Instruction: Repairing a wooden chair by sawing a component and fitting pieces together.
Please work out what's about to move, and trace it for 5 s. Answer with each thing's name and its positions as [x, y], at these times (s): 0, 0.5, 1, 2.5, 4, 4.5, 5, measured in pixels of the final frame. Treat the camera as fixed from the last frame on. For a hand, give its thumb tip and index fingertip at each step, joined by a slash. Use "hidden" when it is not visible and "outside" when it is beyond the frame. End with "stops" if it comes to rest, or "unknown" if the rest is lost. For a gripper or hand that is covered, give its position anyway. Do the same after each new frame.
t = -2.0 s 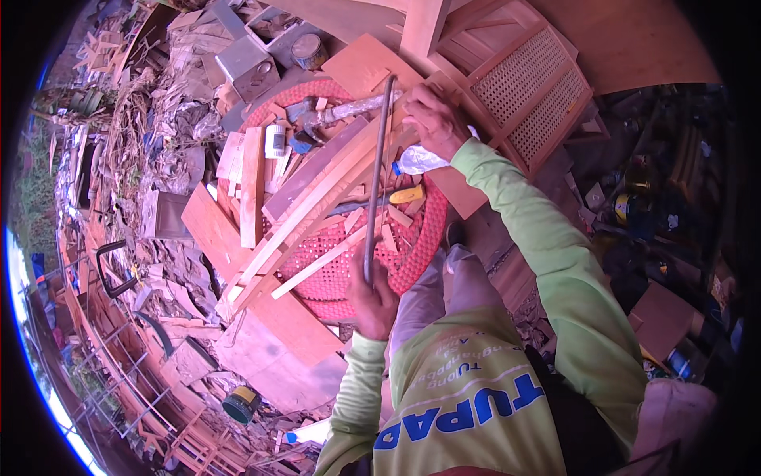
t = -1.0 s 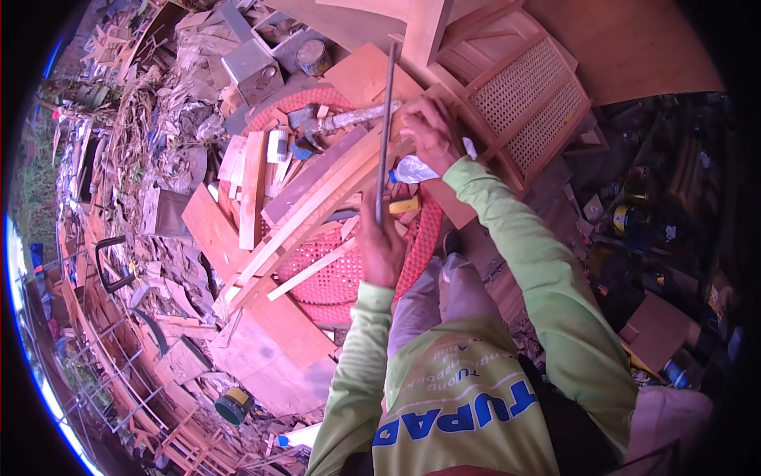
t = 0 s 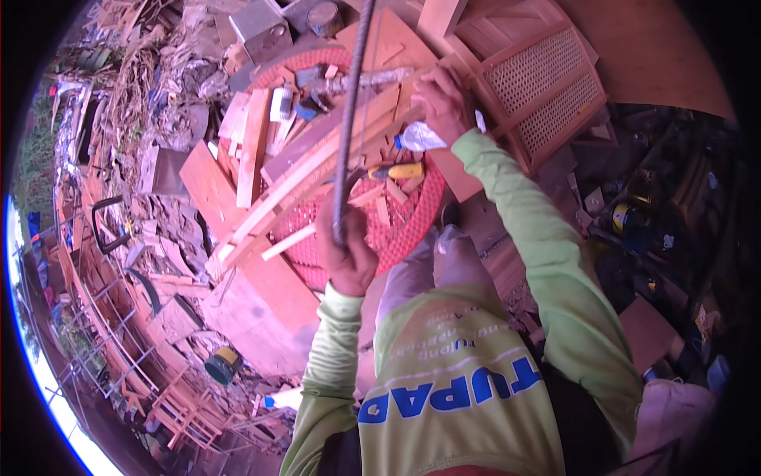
metal-frame hacksaw: [352, 107] [402, 246] [388, 232] stops
thin mitred wooden strip: [323, 152] [325, 153] [328, 151] [528, 267] [558, 167] [576, 156] [546, 70]
left hand: [350, 215]/[332, 185] [353, 305]/[360, 286] [337, 276]/[338, 246] [466, 288]/[472, 279] [515, 219]/[514, 211] [544, 209]/[542, 206] [526, 89]/[528, 76]
right hand: [420, 95]/[418, 85] [421, 95]/[416, 86] [449, 88]/[433, 76] [575, 262]/[573, 242] [596, 143]/[588, 123] [606, 108]/[597, 113] [557, 73]/[557, 60]

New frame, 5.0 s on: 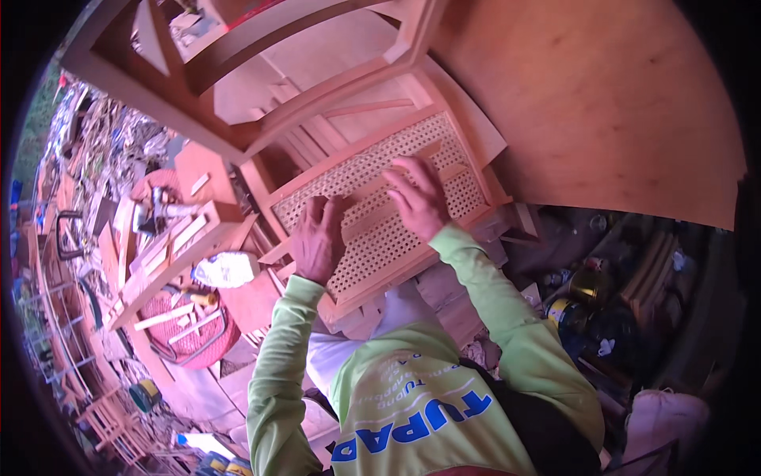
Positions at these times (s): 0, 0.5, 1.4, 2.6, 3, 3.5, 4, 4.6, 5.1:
thin mitred wooden strip: [371, 188] [368, 150] [359, 155] [363, 157] [366, 154] [365, 152] stops
yellow pencil: [443, 230] [443, 230] [443, 230] [443, 230] [443, 230] [443, 230] [443, 230] [449, 223] [365, 264]
left hand: [338, 216]/[339, 200] [352, 179]/[353, 161] [349, 181]/[350, 164] [366, 171]/[363, 162] [352, 172]/[353, 157] [347, 173]/[346, 155] [370, 286]/[367, 273] [445, 235]/[442, 218] [373, 268]/[374, 253]
right hand: [393, 189]/[387, 172] [397, 156]/[388, 146] [390, 151]/[384, 140] [395, 151]/[385, 141] [383, 156]/[376, 147] [381, 157]/[375, 154] [377, 149]/[379, 146] stops

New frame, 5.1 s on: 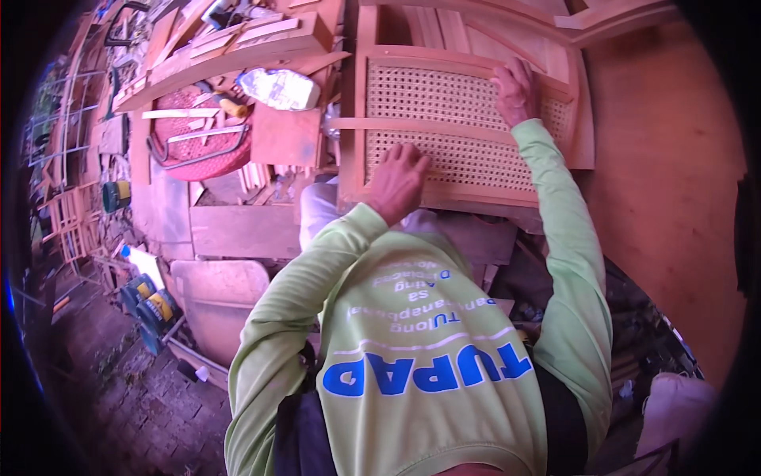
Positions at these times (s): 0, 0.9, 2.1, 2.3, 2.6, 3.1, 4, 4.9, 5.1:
thin mitred wooden strip: [471, 70] [471, 71] [493, 84] [481, 79] [477, 77] [473, 73] [473, 73] [485, 70] [485, 70]
short pale wooden strip: [181, 114] [181, 114] [183, 119] [158, 115] [200, 124] [347, 168] [369, 170] [387, 166] [388, 143]
yellow pencil: [412, 166] [206, 149] hidden hidden hidden hidden hidden hidden hidden
left hand: [416, 176]/[425, 163] [220, 157]/[217, 159] [180, 124]/[184, 111] [149, 124]/[154, 111] [206, 162]/[208, 136] [349, 173]/[358, 166] [362, 173]/[379, 166] [384, 159]/[397, 147] [387, 177]/[373, 152]
right hand: [494, 78]/[498, 74] [503, 79]/[504, 71] [523, 93]/[520, 83] [525, 98]/[521, 85] [503, 85]/[503, 75] [497, 82]/[498, 73] [495, 76]/[499, 63] [407, 57]/[404, 48] [423, 54]/[424, 47]

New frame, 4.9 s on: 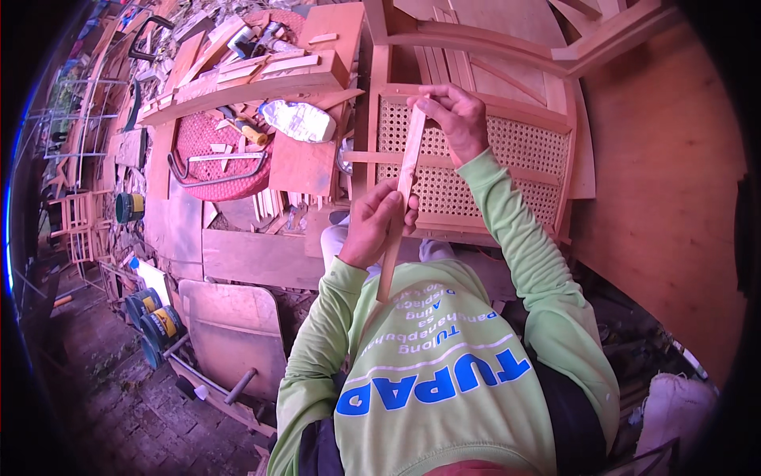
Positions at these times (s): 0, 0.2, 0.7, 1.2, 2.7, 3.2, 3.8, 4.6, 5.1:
short pale wooden strip: [402, 200] [406, 178] [374, 196] [238, 142] hidden hidden hidden hidden hidden
long wooden strip: hidden hidden hidden hidden [253, 171] [253, 171] [250, 168] [209, 243] [185, 257]
left hand: [399, 195]/[411, 184] [400, 212]/[389, 188] [374, 238]/[363, 219] [267, 143]/[264, 140] [294, 236]/[294, 235] [277, 220]/[269, 219] [275, 217]/[270, 214] [266, 246]/[266, 240] [310, 255]/[302, 247]
right hand: [422, 100]/[420, 91] [436, 97]/[438, 90] [409, 110]/[401, 112] [395, 140]/[386, 139] [255, 44]/[247, 34] outside/[267, 7] outside/[267, 9] [199, 93]/[187, 84] [256, 245]/[260, 247]

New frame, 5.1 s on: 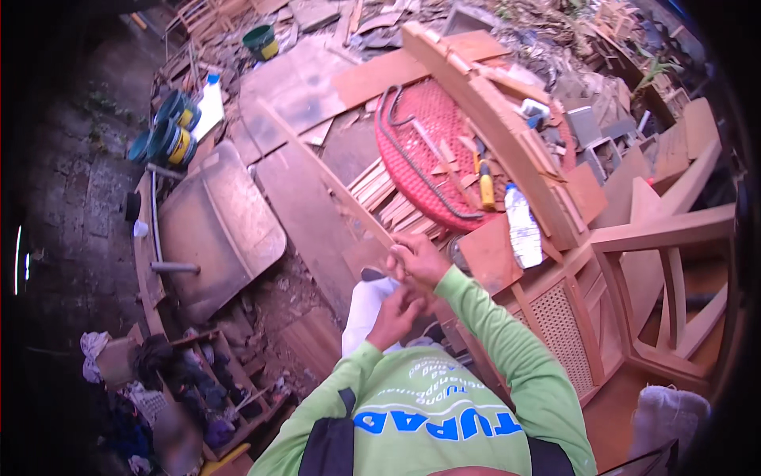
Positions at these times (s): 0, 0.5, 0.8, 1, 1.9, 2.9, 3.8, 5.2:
long wooden strip: [333, 181] [379, 319] [397, 321] [404, 320] [481, 337] [490, 325] [506, 337] [516, 337]
curved wooden slat: [533, 327] [533, 327] [533, 327] [533, 327] [533, 327] [572, 371] stops
left hand: [417, 301]/[415, 288] [381, 322]/[391, 298] [391, 324]/[399, 300] [385, 318]/[386, 295] [430, 331]/[444, 312] [433, 326]/[448, 310] [471, 334]/[492, 319] [471, 336]/[499, 319]
right hand: [391, 248]/[388, 251] [469, 302]/[459, 288] [494, 299]/[496, 278] [543, 296]/[553, 284] [549, 323]/[558, 317] [570, 356]/[578, 346] [560, 294]/[571, 285] [540, 311]/[548, 305]

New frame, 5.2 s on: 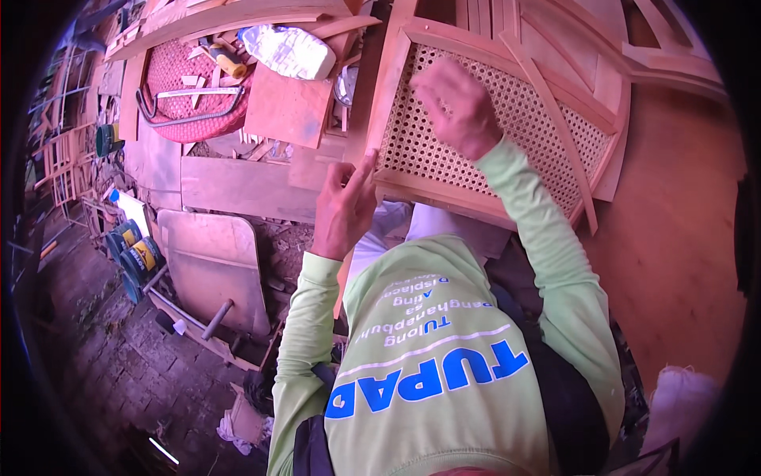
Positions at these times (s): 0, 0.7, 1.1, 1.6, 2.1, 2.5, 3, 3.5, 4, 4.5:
long wooden strip: [369, 173] [375, 165] [378, 160] [378, 157] stops
left hand: [369, 190]/[373, 150] [380, 187]/[379, 150] [381, 187]/[381, 151] [381, 180]/[383, 149] stops
right hand: [419, 96]/[418, 83] [411, 179]/[414, 180] [411, 179]/[412, 175] [427, 50]/[427, 20] [432, 52]/[431, 34] [432, 52]/[436, 40] stops

